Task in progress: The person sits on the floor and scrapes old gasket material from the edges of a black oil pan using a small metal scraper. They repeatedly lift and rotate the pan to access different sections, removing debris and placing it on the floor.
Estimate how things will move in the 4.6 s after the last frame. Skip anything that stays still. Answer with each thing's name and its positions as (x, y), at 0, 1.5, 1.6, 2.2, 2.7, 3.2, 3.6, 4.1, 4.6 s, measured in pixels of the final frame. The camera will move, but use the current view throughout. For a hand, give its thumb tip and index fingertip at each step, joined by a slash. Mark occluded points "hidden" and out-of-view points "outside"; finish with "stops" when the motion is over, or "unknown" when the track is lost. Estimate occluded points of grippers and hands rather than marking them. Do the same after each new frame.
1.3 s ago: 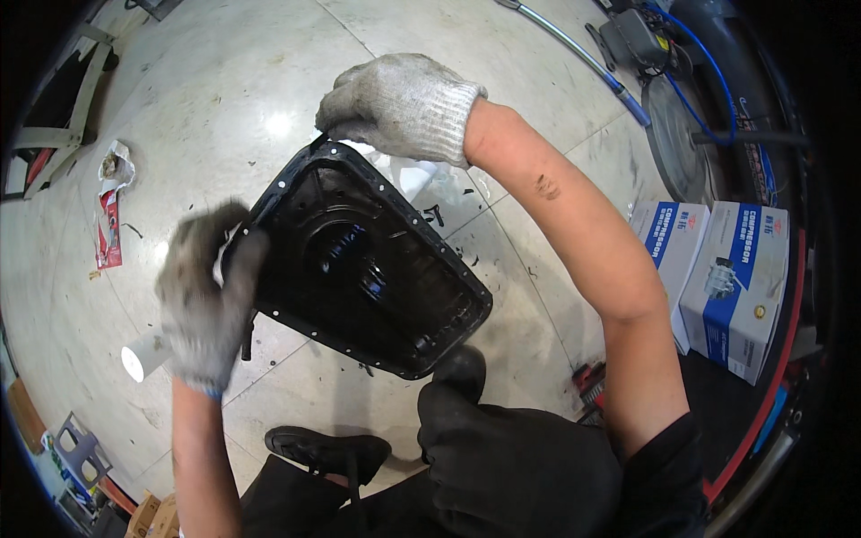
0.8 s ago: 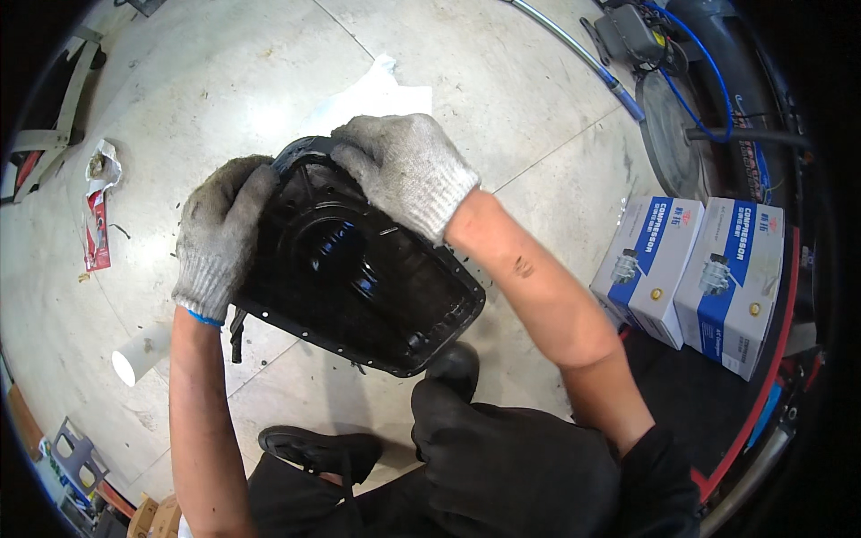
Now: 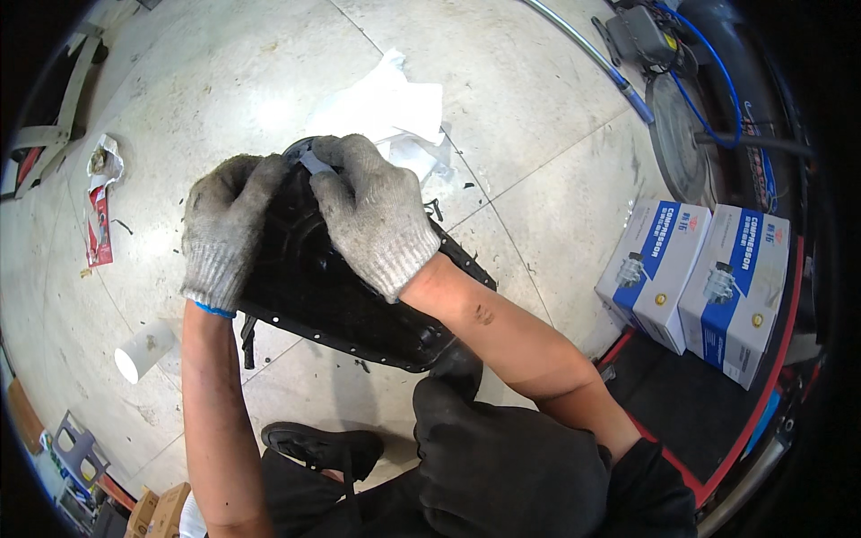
small metal scraper blade: (315, 163) (325, 169) (308, 179) (284, 193) (303, 165) (329, 167) (316, 179) (296, 189) (274, 207)
left hand: (274, 163)/(274, 177) (218, 195)/(212, 174) (250, 172)/(257, 165) (263, 170)/(267, 170) (170, 224)/(177, 211) (271, 210)/(263, 189) (186, 194)/(183, 186) (264, 215)/(248, 192) (260, 209)/(249, 187)
right hand: (320, 175)/(326, 152) (340, 183)/(341, 155) (323, 190)/(328, 169) (285, 211)/(298, 185) (303, 183)/(305, 175) (325, 188)/(317, 190) (322, 195)/(316, 189) (299, 204)/(301, 198) (274, 219)/(279, 225)

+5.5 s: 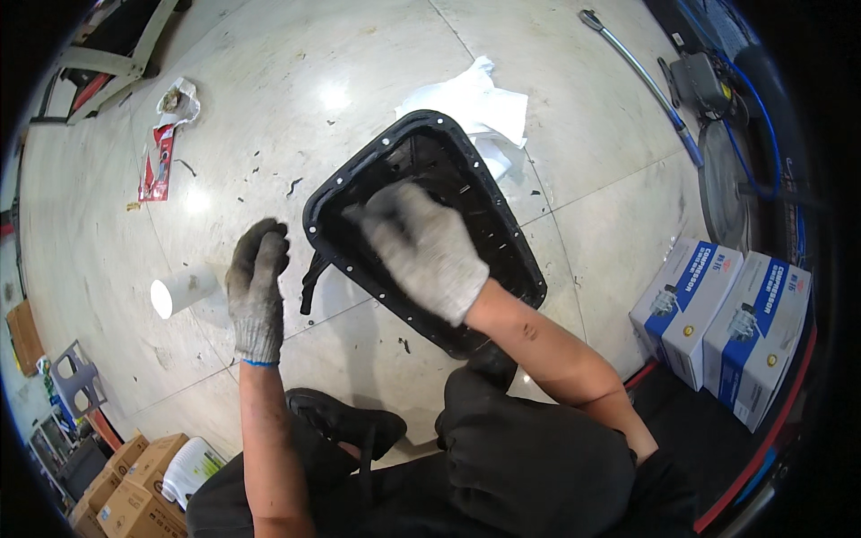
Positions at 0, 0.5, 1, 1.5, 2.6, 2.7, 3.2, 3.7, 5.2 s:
small metal scraper blade: (352, 214) (353, 192) (347, 176) (346, 175) (361, 183) (358, 185) (372, 169) (333, 209) (336, 226)
left hand: (267, 238)/(267, 222) (314, 213)/(310, 190) (368, 199)/(347, 188) (367, 197)/(343, 186) (342, 222)/(330, 183) (343, 218)/(331, 183) (334, 202)/(332, 183) (318, 197)/(326, 181) (332, 258)/(329, 244)
right hand: (360, 223)/(369, 214) (365, 192)/(373, 178) (358, 168)/(358, 150) (356, 164)/(359, 148) (368, 196)/(378, 180) (363, 199)/(375, 184) (375, 182)/(390, 171) (336, 225)/(346, 205) (348, 233)/(359, 225)

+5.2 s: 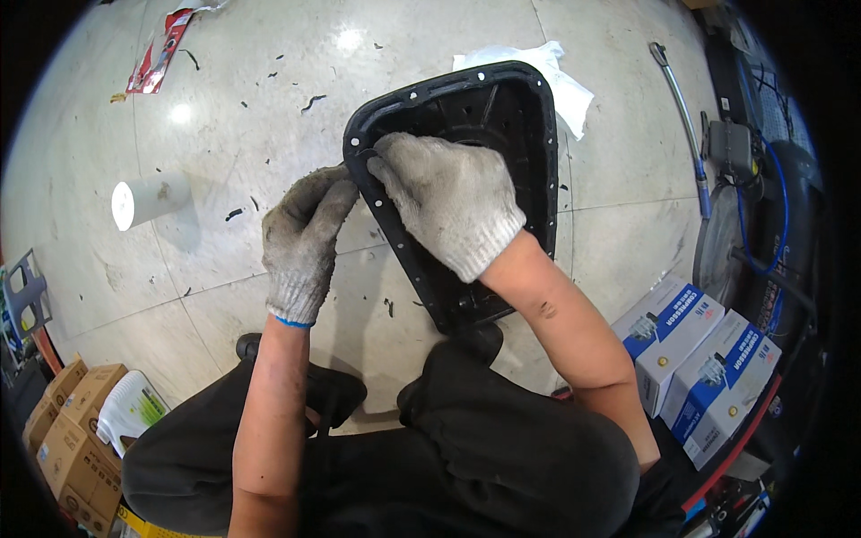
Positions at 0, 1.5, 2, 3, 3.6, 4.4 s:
black oil pan: (464, 182) (475, 160) (475, 149) (495, 155) (500, 153) (503, 152)
small metal scraper blade: (367, 155) (408, 226) (475, 250) (445, 257) (477, 241) (512, 223)
left hand: (345, 192)/(341, 175) (372, 238)/(376, 227) (472, 286)/(461, 255) (437, 227)/(432, 258) (399, 279)/(395, 295) (445, 272)/(423, 258)
right hand: (381, 167)/(394, 161) (425, 237)/(434, 229) (489, 263)/(494, 250) (449, 271)/(456, 260) (422, 311)/(423, 290) (524, 234)/(525, 223)

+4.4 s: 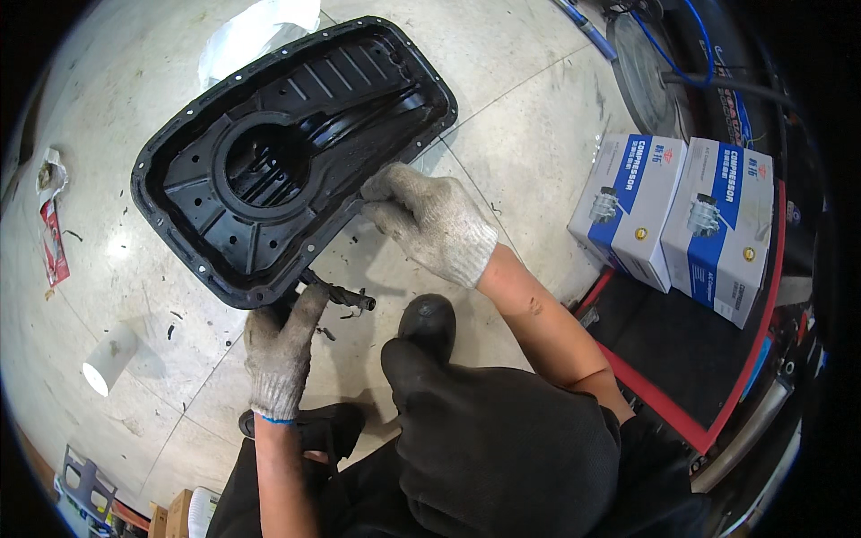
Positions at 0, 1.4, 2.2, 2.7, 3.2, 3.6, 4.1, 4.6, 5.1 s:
black oil pan: (289, 155) (290, 163) (290, 184) (283, 178) (278, 165) (279, 163) (279, 157) (281, 151) (282, 148)
small metal scraper blade: (358, 204) (336, 229) (258, 231) (214, 234) (265, 239) (276, 246) (271, 250) (271, 245) (289, 255)
left hand: (320, 291)/(306, 285) (308, 296)/(293, 274) (202, 254)/(199, 241) (203, 253)/(200, 238) (209, 251)/(208, 239) (238, 262)/(231, 251) (235, 239)/(235, 248) (245, 233)/(241, 246) (224, 269)/(227, 252)
right hand: (373, 208)/(375, 193) (354, 235)/(348, 217) (212, 216)/(208, 210) (225, 217)/(217, 215) (282, 243)/(282, 228) (289, 258)/(292, 244) (278, 267)/(287, 254) (275, 259)/(282, 256) (252, 297)/(258, 282)

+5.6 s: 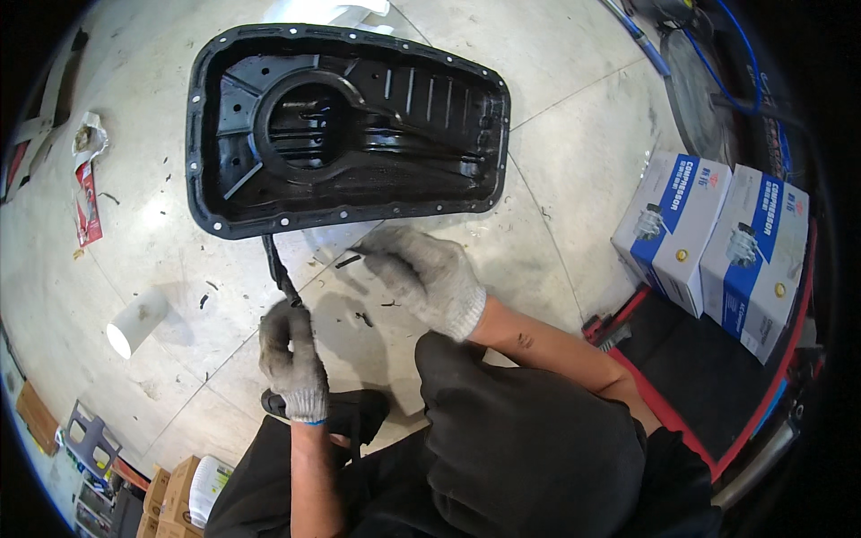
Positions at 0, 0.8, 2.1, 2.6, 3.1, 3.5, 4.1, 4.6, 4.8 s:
black oil pan: (342, 132) (339, 138) (321, 137) (324, 142) (320, 142) (327, 132) (331, 122) stops
small metal scraper blade: (358, 250) (395, 211) (311, 193) (300, 204) (343, 223) (331, 213) (311, 221) (347, 237) (373, 223)
left hand: (295, 321)/(285, 303) (271, 246)/(253, 226) (253, 187)/(242, 182) (249, 185)/(239, 184) (254, 184)/(243, 182) (265, 193)/(248, 188) (302, 228)/(236, 187) (258, 297)/(217, 284) (316, 257)/(304, 231)
right hand: (372, 265)/(375, 246) (413, 224)/(416, 205) (343, 187)/(328, 176) (318, 196)/(308, 190) (353, 235)/(359, 218) (339, 226)/(349, 213) (321, 239)/(326, 220) (357, 257)/(361, 239) (379, 240)/(381, 229)

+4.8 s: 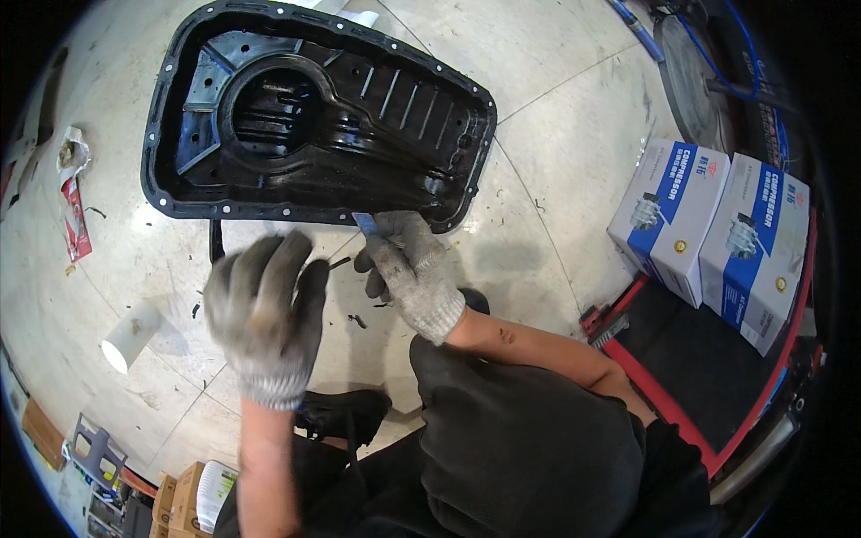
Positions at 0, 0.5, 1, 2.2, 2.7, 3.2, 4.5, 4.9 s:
black oil pan: (313, 120) (326, 125) (326, 128) (320, 126) (319, 126) (319, 124) (316, 141) (307, 137)
small metal scraper blade: (365, 223) (313, 227) (327, 226) (304, 238) (290, 215) hidden hidden hidden
left hand: (306, 264)/(291, 238) (294, 223)/(311, 192) (273, 240)/(268, 223) (268, 237)/(263, 222) (268, 240)/(264, 226) (239, 317)/(243, 286) (188, 212)/(203, 201) (183, 242)/(179, 220)
right hand: (370, 241)/(373, 230) (321, 243)/(320, 227) (338, 248)/(343, 230) (311, 256)/(304, 266) (285, 244)/(283, 261) (370, 308)/(363, 297) (385, 210)/(382, 205) (391, 206)/(378, 200)

